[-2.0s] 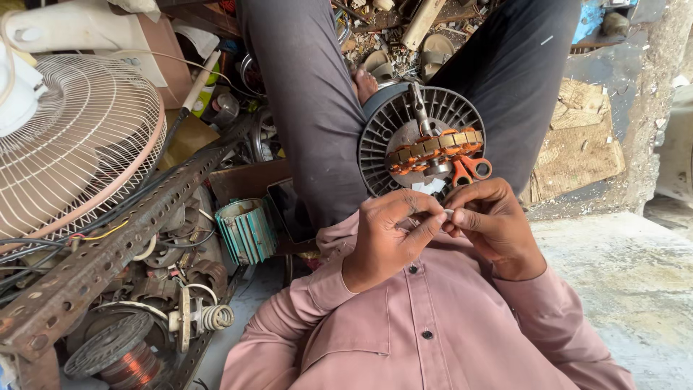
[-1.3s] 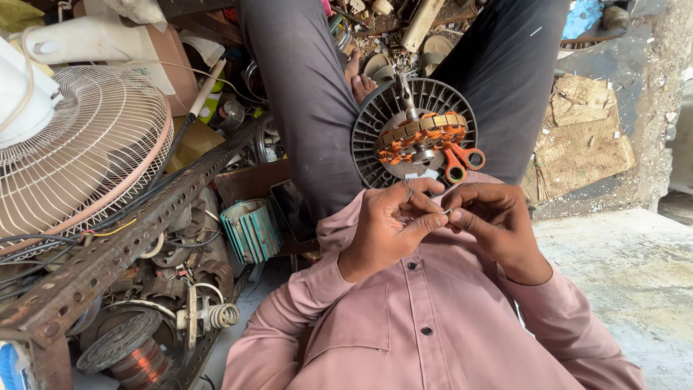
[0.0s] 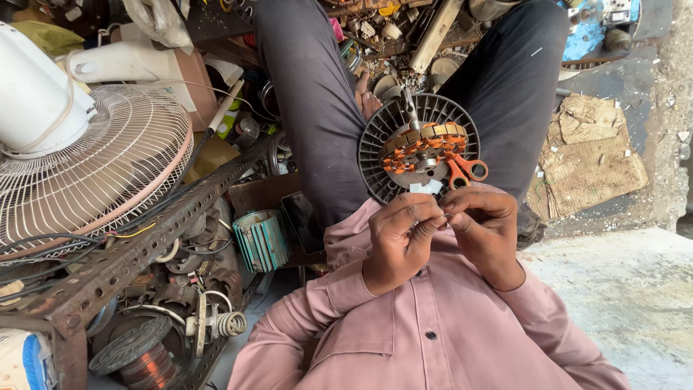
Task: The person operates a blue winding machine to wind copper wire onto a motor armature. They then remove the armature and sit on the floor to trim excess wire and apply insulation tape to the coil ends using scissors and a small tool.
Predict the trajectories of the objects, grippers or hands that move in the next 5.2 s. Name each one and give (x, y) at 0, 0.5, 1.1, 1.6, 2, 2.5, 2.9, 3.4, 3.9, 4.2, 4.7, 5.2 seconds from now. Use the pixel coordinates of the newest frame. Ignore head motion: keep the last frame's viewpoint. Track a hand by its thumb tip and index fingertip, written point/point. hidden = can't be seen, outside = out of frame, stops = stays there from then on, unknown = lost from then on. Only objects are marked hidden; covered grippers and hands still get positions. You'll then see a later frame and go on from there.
copper-wound motor armature with shaft: (423, 145) (423, 145) (421, 129) (426, 132) (424, 135) (422, 135) (423, 136) (424, 138) (420, 136) (416, 141) stops
small white insulation piece: (446, 219) (444, 206) (458, 165) (454, 155) (460, 164) (451, 159) (445, 164) (441, 166) (431, 160) (430, 161) (427, 160) (427, 166)
left hand: (442, 214)/(438, 212) (440, 207)/(436, 203) (435, 156)/(418, 124) (437, 159)/(431, 134) (439, 163)/(431, 133) (440, 163)/(431, 133) (442, 165)/(432, 134) (438, 166)/(433, 134) (415, 163)/(417, 140) stops
right hand: (452, 220)/(450, 212) (443, 216)/(450, 204) (461, 165)/(468, 160) (467, 161)/(466, 153) (463, 162)/(469, 149) (454, 156)/(455, 153) (455, 166)/(453, 161) (454, 167)/(451, 158) (442, 161)/(441, 151) (438, 160)/(436, 153) (433, 156)/(434, 152) (437, 165)/(434, 156)

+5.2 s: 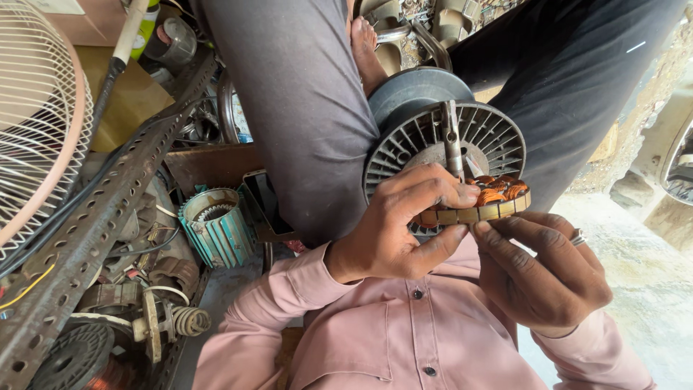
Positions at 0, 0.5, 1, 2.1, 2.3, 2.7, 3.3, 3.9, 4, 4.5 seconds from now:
copper-wound motor armature with shaft: (470, 206) (475, 203) (473, 195) (463, 187) stops
orange-handled scissors: hidden hidden hidden (498, 206) (495, 208) (518, 195) (522, 205) (462, 265) (463, 267) (465, 273)
small white insulation piece: (471, 226) (482, 240) hidden hidden hidden hidden hidden hidden hidden hidden
small white insulation piece: hidden hidden hidden (431, 213) (431, 213) (432, 213) (433, 213) (444, 233) (451, 239) (459, 249)
left hand: (460, 228)/(466, 201) (479, 246)/(463, 212) (482, 244)/(463, 219) (424, 227)/(422, 220) (428, 220)/(430, 202) (432, 220)/(435, 214) (431, 215)/(430, 206) (442, 240)/(443, 236) (447, 246)/(448, 240) (455, 255)/(454, 247)
right hand: (482, 225)/(487, 223) (491, 242)/(521, 248) (482, 240)/(506, 220) (490, 210)/(509, 184) (485, 207)/(502, 187) (503, 206)/(524, 182) (508, 214)/(524, 190) (453, 276)/(454, 243) (447, 279)/(450, 245) (453, 283)/(446, 251)

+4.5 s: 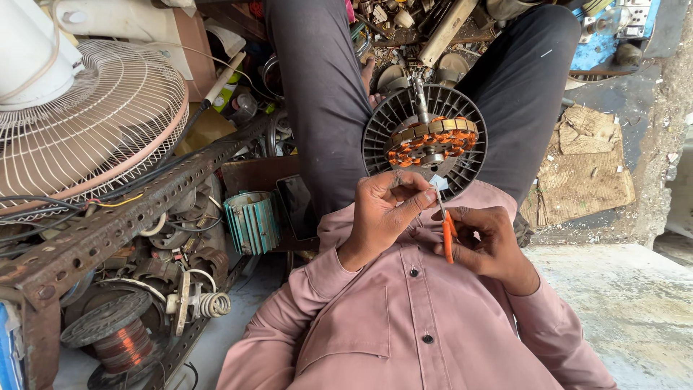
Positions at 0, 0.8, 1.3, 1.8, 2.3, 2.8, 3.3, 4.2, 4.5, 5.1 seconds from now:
orange-handled scissors: (446, 222) (454, 218) (481, 193) (466, 166) stops
small white insulation piece: (434, 191) (437, 184) (430, 183) (437, 184) (451, 207) (453, 209) (451, 196) (457, 205) (458, 196) (456, 163)
left hand: (430, 194)/(430, 189) (432, 193)/(432, 184) (428, 188)/(429, 182) (429, 190)/(430, 183) (448, 206)/(444, 192) (449, 214)/(446, 194) (447, 199)/(443, 189) (455, 206)/(454, 204) (454, 198)/(453, 194) (424, 151)/(415, 131)
right hand: (443, 246)/(436, 218) (448, 238)/(451, 226) (473, 201)/(484, 183) (468, 179)/(474, 169) (466, 208)/(459, 204) (458, 209)/(460, 206) (453, 201)/(453, 195) (465, 211)/(463, 201) (457, 203)/(462, 189) (464, 162)/(472, 159)

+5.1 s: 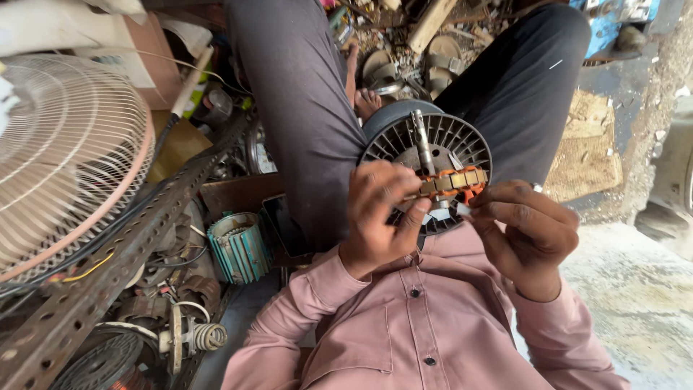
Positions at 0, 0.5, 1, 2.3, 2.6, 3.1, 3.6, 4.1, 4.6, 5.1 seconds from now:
copper-wound motor armature with shaft: (441, 183) (442, 197) (442, 198) (440, 196) (442, 198) (445, 200) (444, 201) (444, 202) (449, 188) (455, 186)
small white insulation piece: (463, 210) (452, 207) (450, 210) (438, 207) (440, 212) (448, 215) hidden hidden hidden hidden
left hand: (430, 203)/(419, 183) (427, 212)/(432, 184) (430, 211)/(434, 185) (427, 213)/(428, 183) (441, 223)/(429, 186) (448, 224)/(435, 197) (449, 228)/(430, 205) (450, 228)/(429, 204) (456, 207)/(443, 183) (469, 197)/(459, 174)
right hand: (472, 209)/(482, 208) (463, 213)/(466, 203) (458, 214)/(463, 200) (445, 206)/(463, 194) (450, 211)/(464, 204) (451, 211)/(474, 216) (443, 224)/(456, 199) (454, 230)/(457, 197) (515, 160)/(524, 146) outside

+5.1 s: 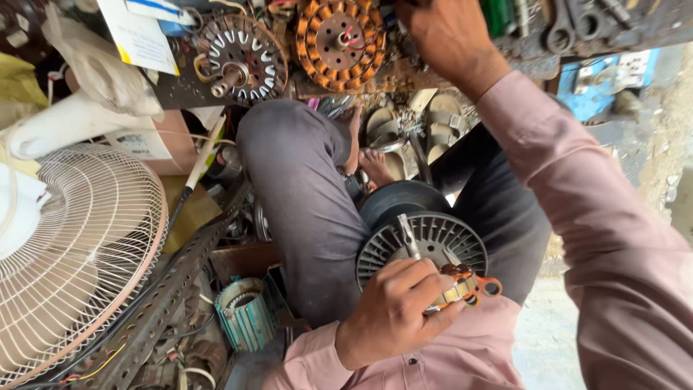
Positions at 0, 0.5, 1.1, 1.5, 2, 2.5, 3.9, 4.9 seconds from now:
copper-wound motor armature with shaft: (448, 288) (442, 294) (421, 279) (380, 230) (421, 281) (419, 274) (436, 283) (437, 282)
blue-handled screwdriver: hidden hidden (662, 99) (657, 67) outside (661, 54) (552, 251) (550, 291)
left hand: (460, 308)/(449, 285) (458, 312)/(438, 282) (416, 246)/(405, 230) (417, 136)/(405, 122) (415, 134)/(401, 121) (413, 126)/(396, 115) (462, 310)/(431, 292) (462, 318)/(434, 295)
right hand: (411, 13)/(404, 9) (523, 36)/(524, 15) (654, 103)/(656, 99) (634, 78)/(635, 76) (676, 75)/(665, 79) (648, 65)/(647, 68) (507, 274)/(505, 270) (484, 298)/(501, 293)

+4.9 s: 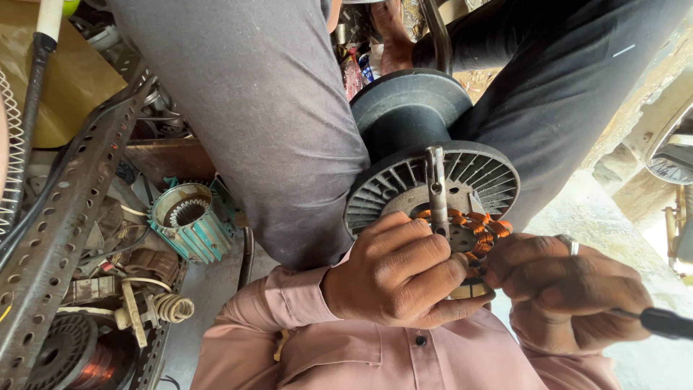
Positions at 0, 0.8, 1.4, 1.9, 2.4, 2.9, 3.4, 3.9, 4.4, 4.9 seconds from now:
copper-wound motor armature with shaft: (459, 247) (462, 248) (464, 252) (434, 243) stops
orange-handled scissors: (476, 203) (476, 203) (476, 203) (476, 203) (476, 203) (475, 202) (467, 255) (432, 262) stops
small white insulation piece: (432, 234) (432, 234) (432, 234) (432, 234) (432, 234) (439, 239) (434, 263) (443, 268) stops
blue-handled screwdriver: (639, 317) (652, 312) (660, 116) outside hidden hidden hidden hidden hidden hidden
left hand: (487, 300)/(455, 269) (484, 294)/(453, 264) (479, 302)/(450, 263) (409, 286)/(384, 259) (421, 242)/(431, 228) (435, 246)/(432, 241) (433, 270)/(433, 262) (438, 274)/(444, 266) stops
right hand: (528, 290)/(558, 294) (566, 298)/(569, 295) (602, 249)/(599, 249) (607, 51)/(605, 78) unknown

